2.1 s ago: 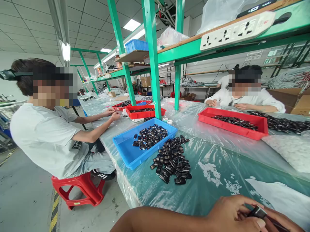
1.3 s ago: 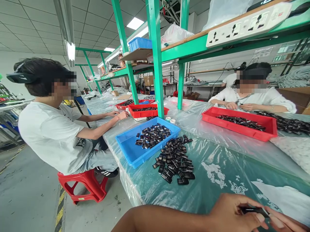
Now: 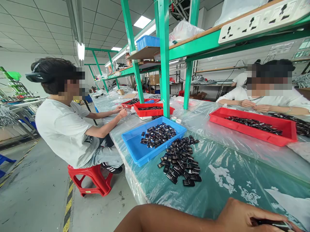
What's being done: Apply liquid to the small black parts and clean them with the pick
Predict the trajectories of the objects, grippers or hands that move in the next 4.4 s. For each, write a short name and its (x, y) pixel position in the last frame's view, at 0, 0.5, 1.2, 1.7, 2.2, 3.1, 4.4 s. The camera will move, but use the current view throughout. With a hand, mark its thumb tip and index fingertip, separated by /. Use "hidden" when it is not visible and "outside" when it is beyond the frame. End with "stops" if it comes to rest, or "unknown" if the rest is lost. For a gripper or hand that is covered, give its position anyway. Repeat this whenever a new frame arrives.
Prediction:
small black plastic part: (269, 223) (278, 221) (283, 218) (278, 220) (281, 220) (182, 129) hidden
left hand: outside/(290, 223) outside/(297, 222) (300, 231)/(306, 223) (279, 207)/(305, 227) (295, 228)/(306, 231) (183, 130)/(185, 127) (199, 147)/(200, 149)

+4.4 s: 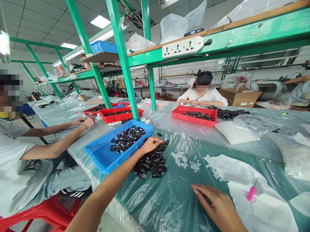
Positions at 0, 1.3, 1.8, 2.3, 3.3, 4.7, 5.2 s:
translucent squeeze bottle: (301, 205) (301, 205) (308, 199) (274, 173) (216, 179) (215, 182) (216, 182)
small black plastic part: hidden (191, 159) (192, 167) (198, 176) (194, 178) stops
left hand: (162, 142)/(164, 143) (190, 157)/(191, 157) (192, 167)/(197, 167) (200, 181)/(203, 178) (197, 183)/(197, 177) (196, 185)/(198, 179) (196, 182)/(200, 176)
right hand: (197, 193)/(191, 188) (246, 174)/(246, 169) (308, 204)/outside (264, 174)/(265, 172) (224, 176)/(215, 175) (215, 185)/(216, 178) (215, 186)/(217, 179)

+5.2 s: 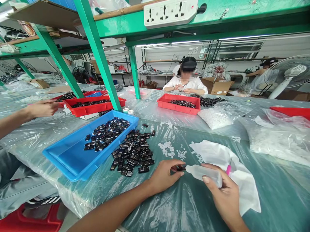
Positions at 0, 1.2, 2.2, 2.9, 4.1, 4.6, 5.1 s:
translucent squeeze bottle: (205, 174) (207, 172) (208, 169) (207, 170) (220, 164) (248, 156) (264, 167)
small black plastic part: (180, 168) (181, 168) (182, 168) (181, 168) (181, 167) (181, 171) (185, 172)
left hand: (184, 174)/(188, 166) (184, 173)/(186, 166) (184, 174)/(185, 167) (183, 174)/(184, 166) (185, 174)/(185, 166) (188, 181)/(187, 172) (190, 180)/(190, 177)
right hand: (202, 176)/(204, 167) (209, 171)/(205, 165) (217, 167)/(206, 162) (214, 166)/(204, 163) (217, 161)/(214, 158) (238, 157)/(248, 155) (258, 162)/(291, 161)

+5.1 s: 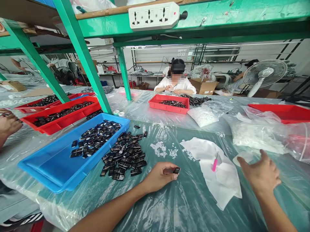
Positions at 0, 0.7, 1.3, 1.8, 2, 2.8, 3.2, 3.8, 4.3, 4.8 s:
pink-handled pick: (215, 165) (212, 165) (212, 166) (201, 176) (200, 180) (200, 196) (213, 161) (216, 168) (219, 173) (219, 173)
small black plastic part: (176, 170) (176, 173) (176, 174) (176, 174) (176, 174) (176, 173) (175, 171) (178, 179) (183, 193) (179, 182)
left hand: (180, 177)/(180, 175) (180, 178)/(183, 174) (180, 178)/(184, 175) (179, 178)/(184, 174) (179, 177)/(184, 173) (179, 177)/(183, 172) (179, 176)/(182, 172) (182, 186)/(185, 181) (186, 203)/(192, 196) (184, 189)/(187, 183)
right hand: (239, 154)/(264, 151) (214, 164)/(211, 165) (213, 167)/(214, 166) (201, 178)/(199, 175) (199, 184)/(197, 179) (197, 191)/(191, 188) (209, 164)/(207, 157) (194, 162)/(187, 157) (163, 155)/(161, 155) (175, 156)/(173, 154)

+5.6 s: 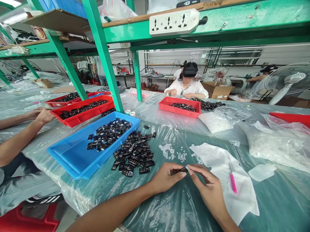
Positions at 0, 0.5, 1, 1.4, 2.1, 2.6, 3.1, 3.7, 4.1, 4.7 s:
small black plastic part: (184, 170) (181, 167) (179, 164) (181, 168) (184, 171) (182, 170) (184, 172) (180, 164) (126, 121) hidden
left hand: (187, 173)/(187, 179) (185, 170)/(184, 179) (185, 167)/(184, 174) (187, 172)/(189, 172) (188, 174)/(190, 180) (187, 172)/(186, 180) (182, 161)/(191, 176) (187, 170)/(186, 167) (131, 123)/(130, 119) (152, 146)/(153, 145)
right hand: (191, 173)/(188, 166) (188, 176)/(185, 165) (197, 166)/(193, 160) (204, 165)/(203, 166) (192, 173)/(190, 168) (190, 176)/(186, 168) (191, 172)/(189, 165) (188, 175)/(188, 164) (190, 177)/(187, 168) (190, 177)/(186, 169)

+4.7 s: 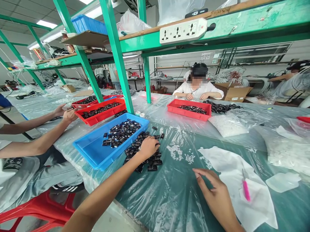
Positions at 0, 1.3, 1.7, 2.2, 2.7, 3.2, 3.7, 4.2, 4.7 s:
translucent squeeze bottle: (283, 182) (281, 178) (260, 164) (226, 171) (211, 172) (214, 176) (213, 177) stops
small black plastic part: hidden (185, 162) (187, 163) (189, 168) (190, 169) (189, 169) stops
left hand: (160, 145)/(161, 145) (188, 160)/(189, 163) (189, 162)/(192, 164) (194, 174)/(194, 168) (193, 175)/(193, 168) (193, 174)/(193, 169) (191, 174)/(193, 169) stops
right hand: (198, 177)/(194, 169) (267, 177)/(288, 182) (260, 163)/(263, 163) (231, 167)/(223, 167) (218, 168)/(211, 170) (212, 174)/(213, 171) (211, 176)/(212, 171) stops

